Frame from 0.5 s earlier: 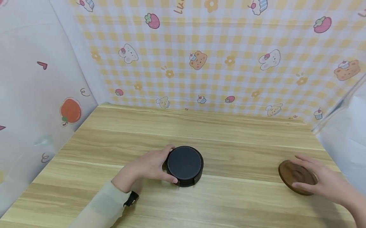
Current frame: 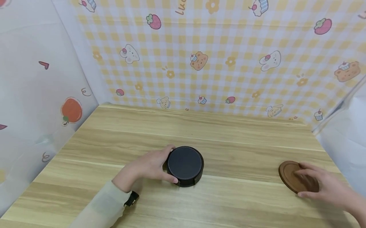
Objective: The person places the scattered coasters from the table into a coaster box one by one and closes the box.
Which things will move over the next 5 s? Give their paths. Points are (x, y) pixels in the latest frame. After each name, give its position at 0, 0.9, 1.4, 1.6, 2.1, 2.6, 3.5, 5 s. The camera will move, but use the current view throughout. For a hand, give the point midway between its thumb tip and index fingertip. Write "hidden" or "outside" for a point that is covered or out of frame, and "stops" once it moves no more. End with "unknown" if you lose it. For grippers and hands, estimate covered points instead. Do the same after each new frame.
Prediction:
round brown wooden lid: (298, 177) (297, 177) (294, 174) (290, 172) (276, 167) (258, 161) (224, 156) (184, 161)
right hand: (297, 186) (296, 188) (293, 184) (288, 181) (273, 177) (256, 171) (223, 165) (184, 172)

